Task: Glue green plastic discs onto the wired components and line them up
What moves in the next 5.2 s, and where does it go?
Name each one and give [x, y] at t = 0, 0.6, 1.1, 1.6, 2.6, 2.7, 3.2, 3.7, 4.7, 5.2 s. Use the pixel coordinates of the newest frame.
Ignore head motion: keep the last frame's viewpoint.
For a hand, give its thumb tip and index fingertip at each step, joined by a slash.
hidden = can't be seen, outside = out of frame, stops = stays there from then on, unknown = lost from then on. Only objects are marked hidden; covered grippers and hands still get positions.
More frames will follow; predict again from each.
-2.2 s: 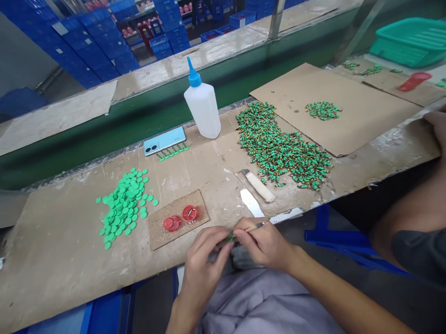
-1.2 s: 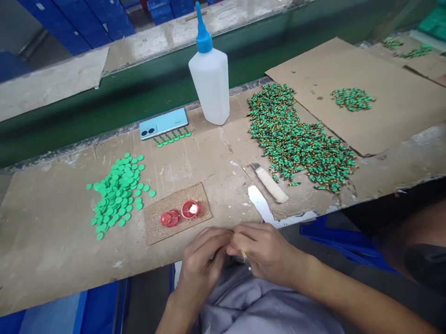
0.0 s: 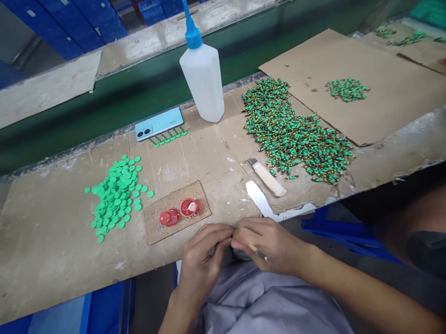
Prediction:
thin wooden brush: [254, 249] [245, 237] [261, 225] [263, 224] [260, 232] [261, 233] [251, 236] [249, 247] [239, 237] [234, 232]
right hand: [234, 241]/[239, 251] [231, 235]/[235, 246] [244, 230]/[241, 239] [248, 225]/[245, 231] [242, 235]/[242, 243] [243, 235]/[243, 242] [234, 241]/[239, 248] [231, 243]/[241, 253] [225, 244]/[235, 247] [217, 246]/[226, 235]

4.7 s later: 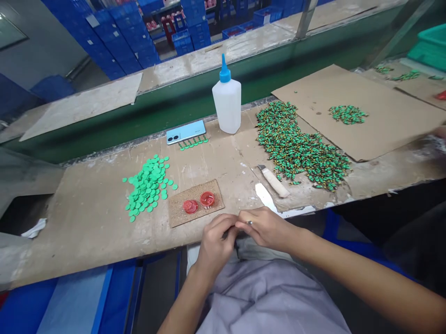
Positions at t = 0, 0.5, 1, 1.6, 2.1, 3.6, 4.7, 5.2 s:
thin wooden brush: [248, 223] [243, 222] [255, 229] [272, 209] [276, 208] [267, 239] [246, 224] [244, 222]
left hand: [236, 224]/[242, 230] [237, 224]/[244, 222] [232, 224]/[241, 222] [240, 228]/[244, 225] [240, 229]/[243, 217] [233, 231]/[240, 224] [237, 231]/[240, 223] unknown
right hand: [237, 225]/[244, 232] [229, 229]/[235, 226] [235, 233]/[234, 225] [265, 206]/[258, 216] [265, 206]/[259, 217] [251, 233]/[246, 236] [250, 226]/[248, 235] unknown

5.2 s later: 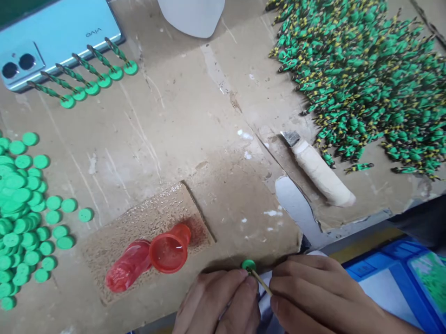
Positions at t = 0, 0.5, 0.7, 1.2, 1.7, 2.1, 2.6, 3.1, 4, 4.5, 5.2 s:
thin wooden brush: [265, 283] [261, 280] [297, 331] outside [270, 290] [264, 284] [260, 284] [259, 283] outside [430, 305] [390, 293]
small component with green disc base: [249, 267] [249, 267] [249, 267] [252, 273] [249, 266] [249, 266] [248, 268] [248, 269] [251, 274] [252, 281] [251, 315]

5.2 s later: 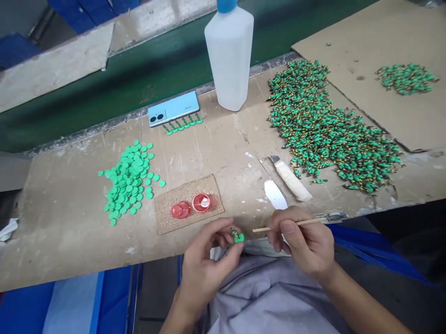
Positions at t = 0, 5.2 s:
small component with green disc base: [238, 237] [130, 138]
left hand: [236, 243]/[233, 224] [155, 183]/[158, 167]
right hand: [282, 223]/[273, 233] [282, 221]/[271, 224]

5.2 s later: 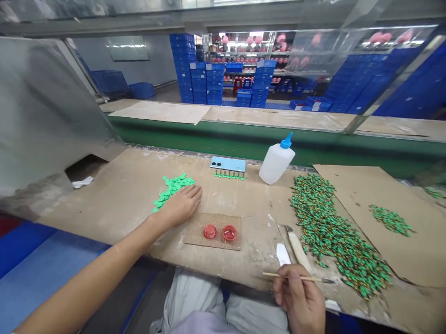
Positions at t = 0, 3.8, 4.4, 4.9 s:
thin wooden brush: [300, 277] [333, 288] outside outside
knife with tape-wrapped handle: [298, 249] [316, 265] [274, 303] [270, 305]
left hand: [201, 201]/[205, 192] [252, 275]/[255, 272] [262, 297]/[265, 295] [260, 302]/[262, 298]
right hand: [292, 271]/[280, 276] [307, 273]/[298, 254] [286, 313]/[273, 304] [279, 314]/[268, 304]

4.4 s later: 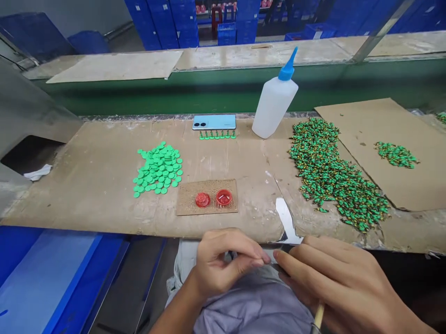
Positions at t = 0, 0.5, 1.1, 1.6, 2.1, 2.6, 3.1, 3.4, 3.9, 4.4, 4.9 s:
thin wooden brush: [318, 317] [313, 316] [305, 311] [305, 310] [306, 313] [314, 321] [310, 323] [330, 327] [325, 332] [319, 322] [328, 327]
knife with tape-wrapped handle: [277, 266] [274, 272] [269, 271] [270, 271] [270, 274] [275, 282] [274, 283] [287, 290] [282, 292] [281, 278] [286, 289]
left hand: [263, 262]/[267, 260] [261, 268]/[263, 264] [260, 269]/[258, 269] [258, 268]/[258, 269] [264, 278]/[261, 277] [267, 284]/[263, 284] [268, 287]/[262, 284] [271, 288]/[265, 290] [269, 289]/[269, 290] [274, 291]/[268, 290] [251, 277]/[254, 273]
right hand: [289, 269]/[274, 263] [282, 272]/[269, 264] [278, 269]/[263, 262] [276, 269]/[262, 263] [283, 271]/[262, 263] [282, 280]/[264, 271] [283, 274]/[266, 268] [291, 286]/[271, 275] [286, 289]/[270, 280] [289, 277]/[271, 270] [290, 288]/[270, 284]

